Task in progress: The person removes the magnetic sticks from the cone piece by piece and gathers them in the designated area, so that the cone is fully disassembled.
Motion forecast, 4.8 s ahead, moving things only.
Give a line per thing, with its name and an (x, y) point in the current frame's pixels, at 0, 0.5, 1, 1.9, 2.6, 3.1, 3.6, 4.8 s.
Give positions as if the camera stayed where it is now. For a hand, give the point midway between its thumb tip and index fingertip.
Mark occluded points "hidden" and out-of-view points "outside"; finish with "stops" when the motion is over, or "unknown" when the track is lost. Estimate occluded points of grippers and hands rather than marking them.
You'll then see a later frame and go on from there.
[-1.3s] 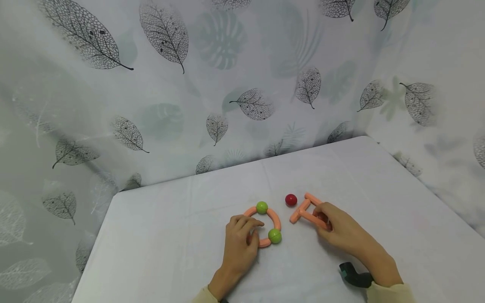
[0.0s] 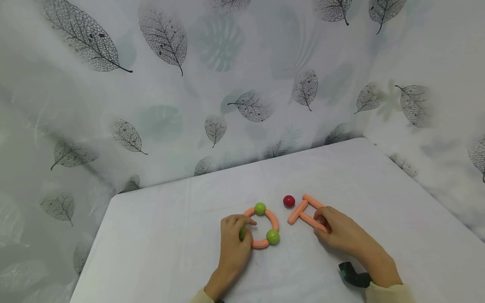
green ball: (273, 237) (273, 237) (257, 230) (249, 222) (250, 224) (252, 220) (256, 211) (256, 200)
green ball: (260, 209) (257, 210) (230, 217) (222, 217) stops
green ball: (243, 233) (246, 236) (233, 244) (231, 243) (229, 243) (228, 243) (227, 244) hidden
curved peach stick: (258, 244) (261, 245) (250, 245) (245, 241) stops
curved peach stick: (273, 219) (271, 219) (246, 218) (237, 214) stops
curved peach stick: (248, 214) (244, 217) (223, 229) (217, 229) stops
left hand: (254, 230) (264, 244) (255, 245) (251, 239) (251, 241) (249, 242) (249, 243) (241, 243)
right hand: (317, 226) (289, 230) (267, 232) (251, 224) (249, 224) (252, 220) (258, 212) (258, 200)

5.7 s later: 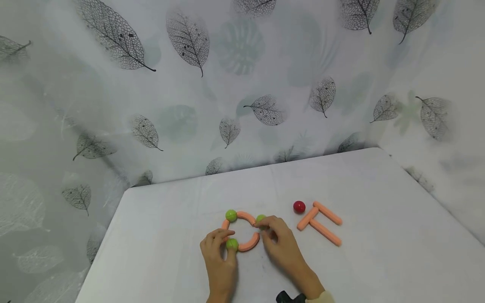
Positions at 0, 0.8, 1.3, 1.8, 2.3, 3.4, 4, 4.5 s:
green ball: (261, 219) (261, 219) (261, 219) (261, 219) (261, 219) (261, 219) (271, 209) (282, 206)
green ball: (232, 245) (231, 245) (232, 245) (230, 244) (224, 243) (211, 242) (215, 242) (223, 241)
curved peach stick: (249, 245) (247, 247) (246, 247) (249, 247) (254, 242) (257, 223) (262, 217) (270, 213)
curved peach stick: (247, 216) (247, 216) (248, 216) (245, 216) (241, 214) (239, 227) (244, 227) (253, 226)
curved peach stick: (225, 226) (225, 226) (225, 227) (222, 226) (218, 225) (214, 225) (218, 225) (227, 223)
left hand: (235, 240) (235, 242) (235, 243) (232, 241) (230, 238) (216, 237) (222, 239) (227, 237)
right hand: (261, 231) (244, 250) (241, 249) (244, 249) (254, 243) (261, 232) (264, 227) (272, 222)

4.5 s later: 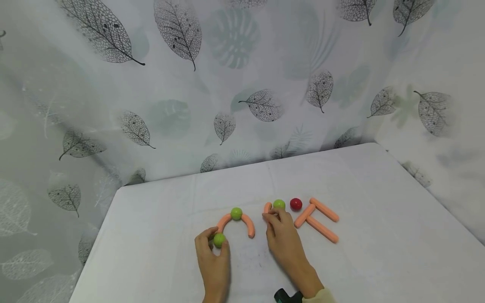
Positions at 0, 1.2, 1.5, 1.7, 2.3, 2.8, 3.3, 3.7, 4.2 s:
green ball: (236, 214) (240, 212) (240, 211) (240, 211) (241, 225) (241, 227) stops
green ball: (219, 240) (228, 240) (230, 240) (230, 240) (250, 258) (249, 260) (248, 263) stops
curved peach stick: (249, 224) (255, 219) (255, 218) (254, 217) (255, 228) (257, 230) (258, 231) (257, 229) (254, 229)
curved peach stick: (223, 222) (229, 221) (230, 222) (230, 221) (238, 243) stops
left hand: (223, 236) (233, 235) (233, 234) (235, 233) (235, 233) (241, 230) stops
right hand: (268, 221) (271, 218) (267, 219) (261, 222) (256, 228) stops

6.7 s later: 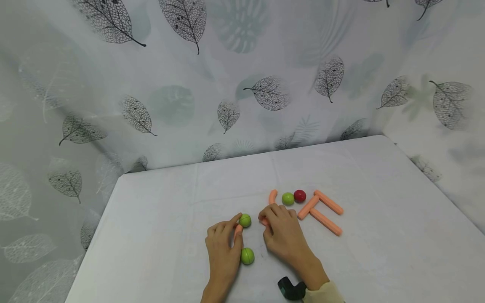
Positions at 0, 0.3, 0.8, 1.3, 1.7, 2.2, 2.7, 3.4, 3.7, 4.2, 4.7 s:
green ball: (245, 221) (245, 221) (244, 220) (244, 221) (245, 222) (243, 225) (243, 226) (244, 227) (245, 227) (251, 235) (262, 245)
green ball: (247, 256) (247, 256) (247, 256) (247, 258) (247, 259) (249, 262) (250, 263) (257, 248) (265, 237) (271, 230) (269, 229)
curved peach stick: (265, 222) (267, 220) (269, 217) (275, 218) stops
curved peach stick: (238, 231) (238, 232) (238, 233) (238, 239) (238, 239) (238, 242) (237, 243) (237, 244) (238, 245) (242, 253) (247, 257)
left hand: (244, 223) (244, 222) (243, 222) (241, 229) (246, 248) (248, 254) (247, 256) (246, 256) (247, 257) (249, 266) (253, 269)
right hand: (267, 224) (270, 222) (270, 217) (260, 234) (250, 248) (247, 259) (246, 262) (254, 248) (264, 237) (269, 230) (269, 228)

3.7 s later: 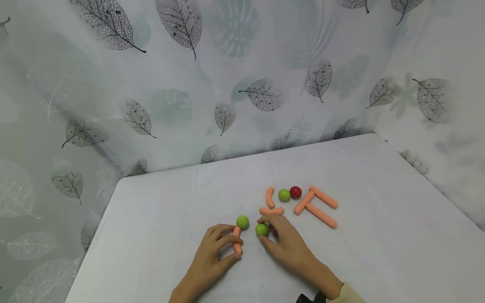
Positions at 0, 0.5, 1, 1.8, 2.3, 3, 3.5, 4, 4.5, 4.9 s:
green ball: (242, 222) (249, 230) (259, 239) (260, 245) (262, 246) (268, 246) (280, 231) (281, 227) stops
green ball: (262, 230) (268, 223) (266, 223) stops
curved peach stick: (236, 240) (240, 248) (245, 252) (242, 251) (242, 251) (242, 251) (240, 255) (241, 248) (242, 247) (246, 245)
left hand: (245, 252) (248, 260) (251, 263) (247, 260) (247, 257) (245, 257) (243, 250) (244, 247) stops
right hand: (261, 232) (266, 224) (266, 223) (261, 242) (258, 250) (266, 251) (279, 236) (278, 230) stops

